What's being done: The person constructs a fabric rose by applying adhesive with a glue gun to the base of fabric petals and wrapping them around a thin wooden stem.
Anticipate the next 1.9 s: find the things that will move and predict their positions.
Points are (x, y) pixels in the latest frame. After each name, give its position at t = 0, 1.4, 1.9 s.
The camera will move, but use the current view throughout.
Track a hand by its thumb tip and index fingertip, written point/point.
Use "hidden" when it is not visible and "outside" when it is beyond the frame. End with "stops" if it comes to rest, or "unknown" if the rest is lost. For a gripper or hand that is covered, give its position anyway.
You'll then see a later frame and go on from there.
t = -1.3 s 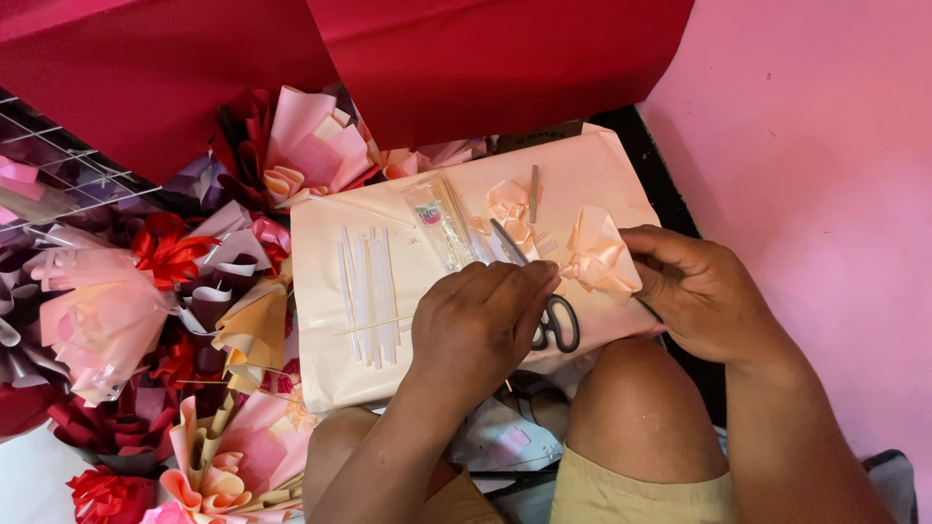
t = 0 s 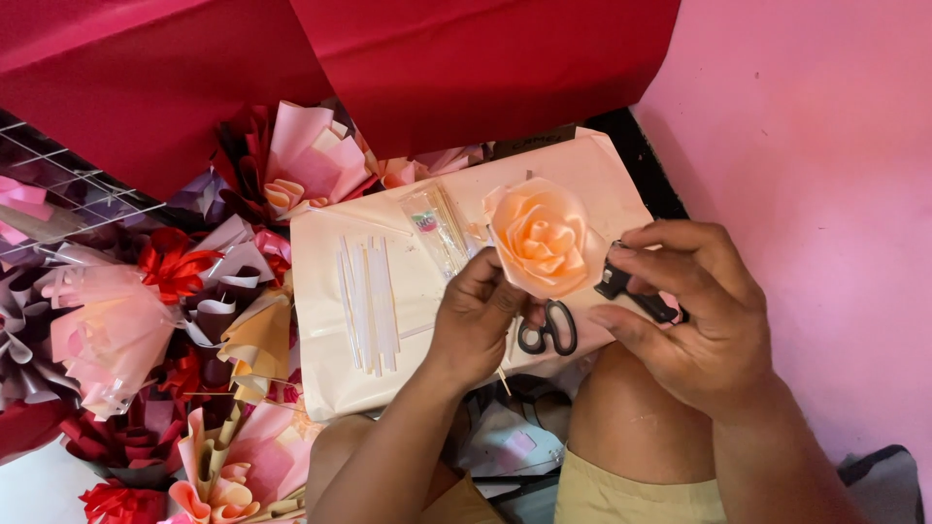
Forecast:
peach fabric rose on a wooden stem: (540, 236) (526, 203) (500, 198)
left hand: (524, 277)/(531, 271) (513, 259)/(520, 238) (501, 246)/(489, 256)
right hand: (597, 313)/(621, 256) (631, 288)/(647, 254) (510, 368)/(494, 365)

